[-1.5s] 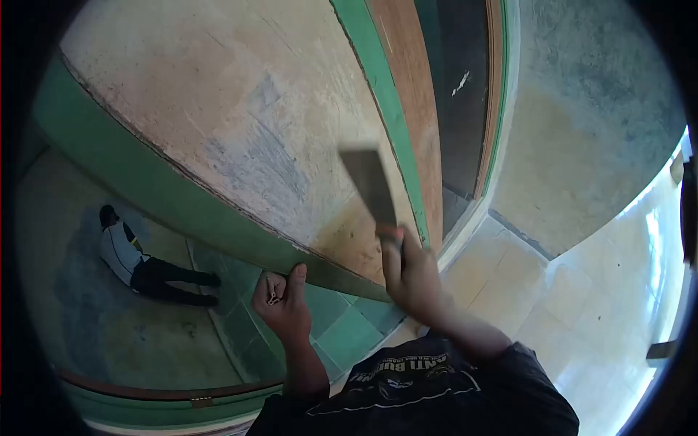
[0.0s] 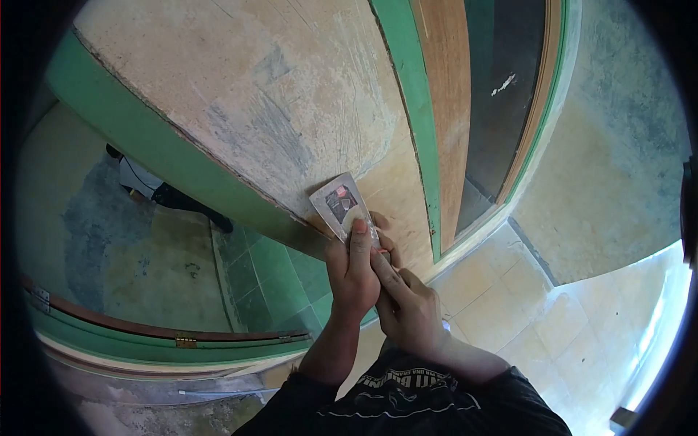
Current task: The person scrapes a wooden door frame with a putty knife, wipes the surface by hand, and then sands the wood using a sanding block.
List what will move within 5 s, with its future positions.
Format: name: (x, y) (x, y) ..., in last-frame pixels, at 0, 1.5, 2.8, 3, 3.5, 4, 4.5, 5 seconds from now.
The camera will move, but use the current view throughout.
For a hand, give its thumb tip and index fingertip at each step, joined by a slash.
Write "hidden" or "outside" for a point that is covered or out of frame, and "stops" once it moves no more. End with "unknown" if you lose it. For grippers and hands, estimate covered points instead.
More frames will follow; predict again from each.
metal putty knife: (352, 227) (365, 229) (371, 215) (374, 193) (411, 254) (397, 238) (414, 197) (418, 205)
left hand: (359, 216)/(384, 218) (377, 219)/(394, 231) (391, 210)/(401, 223) (394, 184)/(405, 201) (415, 236)/(433, 256) (394, 213)/(415, 228) (439, 198)/(436, 188) (395, 195)/(412, 176)
right hand: (376, 292)/(373, 248) (396, 302)/(391, 254) (402, 298)/(397, 245) (403, 278)/(399, 226) (426, 316)/(432, 273) (410, 311)/(422, 271) (429, 273)/(436, 230) (450, 263)/(440, 206)

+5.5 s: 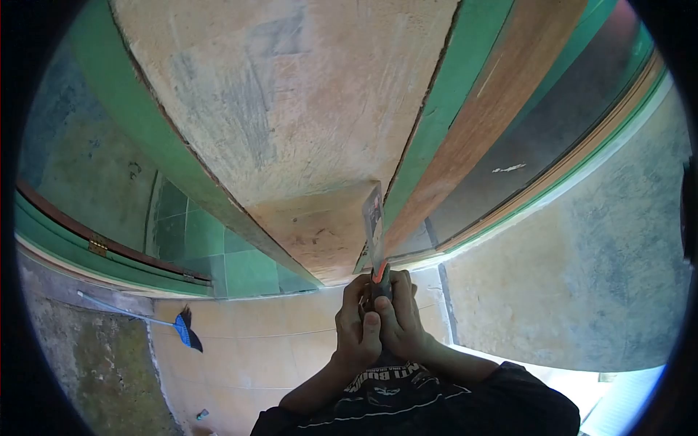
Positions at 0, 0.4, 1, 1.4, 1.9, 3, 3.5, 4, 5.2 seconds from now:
metal putty knife: (376, 247) (371, 252) (366, 216) (418, 286) (363, 206) (367, 203) (365, 200) (364, 203) (365, 150)
left hand: (374, 308)/(365, 273) (379, 316)/(366, 284) (379, 310)/(388, 302) (408, 310)/(406, 278) (386, 307)/(386, 287) (400, 302)/(395, 288) (386, 292)/(378, 269) (386, 293)/(377, 277) (397, 279)/(395, 264)
right hand: (374, 300)/(378, 278) (379, 291)/(369, 277) (378, 311)/(380, 293) (375, 296)/(385, 277) (370, 301)/(381, 283) (358, 296)/(379, 279) (355, 276)/(366, 265) (360, 284)/(369, 271) (339, 278)/(364, 255)

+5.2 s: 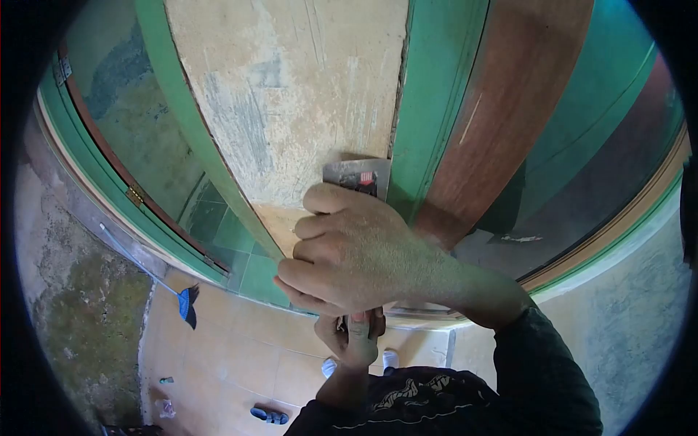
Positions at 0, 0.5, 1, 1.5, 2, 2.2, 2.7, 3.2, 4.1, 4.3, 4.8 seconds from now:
metal putty knife: (357, 183) (357, 201) (356, 177) (361, 185) (359, 178) (369, 195) (363, 201) (364, 206) (364, 170) (361, 180) (366, 164)
left hand: (354, 309)/(364, 298) (363, 321)/(367, 310) (358, 302)/(365, 299) (367, 305)/(363, 296) (346, 307)/(353, 298) (361, 306)/(357, 300) (373, 307)/(369, 300) (379, 307)/(376, 303) (371, 307)/(369, 306) (380, 312)/(378, 306) (370, 303)/(367, 295)
right hand: (292, 281)/(321, 271) (299, 305)/(333, 292) (301, 276)/(342, 277) (315, 274)/(328, 275) (314, 269)/(330, 261) (318, 297)/(341, 286) (336, 302)/(347, 295) (340, 301)/(335, 293) (299, 297)/(346, 296) (296, 291)/(340, 290) (286, 292)/(335, 283)

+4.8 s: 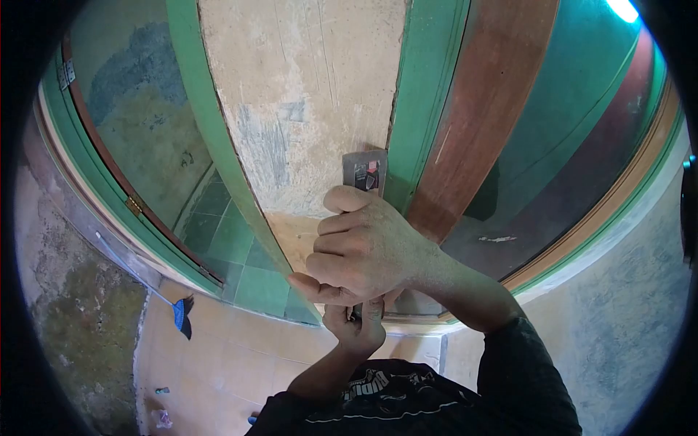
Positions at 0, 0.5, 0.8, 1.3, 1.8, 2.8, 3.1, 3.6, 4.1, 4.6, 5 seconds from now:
metal putty knife: (364, 180) (367, 172) (377, 162) (367, 175) (358, 164) (353, 149) (355, 205) (350, 234) (347, 209) (347, 228) (348, 217)
left hand: (369, 291)/(366, 286) (378, 287)/(371, 285) (383, 282)/(360, 264) (384, 287)/(382, 287) (362, 284)/(366, 279) (347, 268)/(355, 259) (341, 297)/(343, 285) (340, 316)/(346, 314) (343, 309)/(349, 297) (336, 310)/(342, 305) (334, 304)/(341, 301)
right hand: (306, 278)/(343, 270) (315, 277)/(364, 272) (338, 280)/(375, 265) (323, 286)/(367, 276) (306, 273)/(338, 270) (289, 247)/(325, 241) (299, 277)/(329, 269) (317, 308)/(345, 288) (314, 288)/(347, 281) (315, 293)/(343, 283) (314, 282)/(341, 274)

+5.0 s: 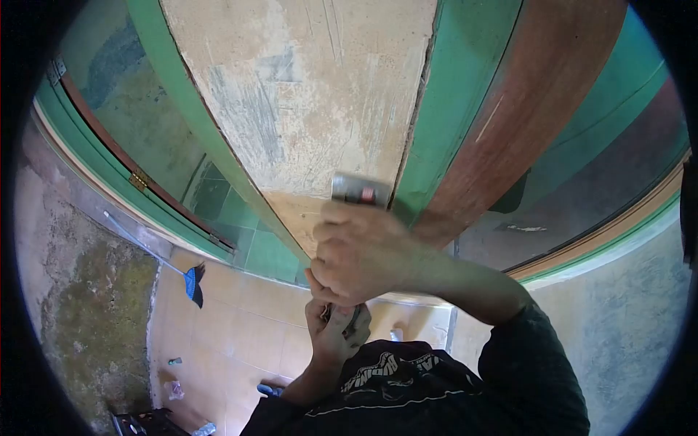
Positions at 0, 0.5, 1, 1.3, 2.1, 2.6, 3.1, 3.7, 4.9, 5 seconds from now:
metal putty knife: (360, 196) (360, 169) (364, 188) (365, 186) (381, 89) (387, 65) (324, 307) (362, 317) (361, 297) (343, 289)
left hand: (342, 299)/(350, 293) (336, 295)/(348, 291) (345, 304)/(357, 303) (344, 302)/(353, 301) (339, 274)/(361, 275) (327, 259)/(347, 258) (310, 318)/(316, 326) (332, 341)/(353, 337) (350, 287)/(358, 289) (323, 277)/(363, 263)
right hand: (318, 275)/(350, 266) (309, 270)/(338, 258) (314, 274)/(347, 269) (311, 270)/(348, 266) (294, 217)/(344, 215) (297, 198)/(340, 205) (309, 293)/(327, 301) (342, 337)/(334, 332) (350, 348)/(376, 317) (336, 337)/(362, 307)

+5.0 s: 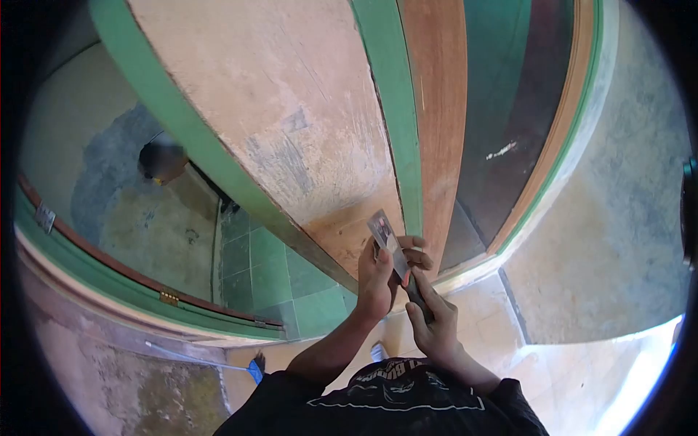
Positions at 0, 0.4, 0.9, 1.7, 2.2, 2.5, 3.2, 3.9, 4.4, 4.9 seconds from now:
metal putty knife: (397, 258) (373, 240) (368, 235) (366, 236) (368, 225) (371, 228) (308, 289) (337, 316) (336, 336) (339, 324)
folded sandpaper piece: hidden hidden hidden hidden hidden hidden (332, 294) (382, 335) (383, 352) (350, 351)
left hand: (379, 246)/(401, 232) (340, 231)/(375, 265) (341, 223)/(366, 261) (337, 217)/(362, 258) (339, 208)/(359, 250) (341, 213)/(363, 254) (332, 299)/(353, 303) (361, 324)/(367, 328) (370, 344)/(370, 339) (358, 340)/(358, 349)
right hand: (412, 304)/(418, 268) (376, 297)/(383, 289) (362, 298)/(370, 292) (355, 294)/(365, 286) (351, 288)/(363, 280) (357, 293)/(369, 285) (331, 329)/(336, 304) (385, 332)/(383, 312) (407, 352)/(413, 330) (367, 371)/(349, 364)

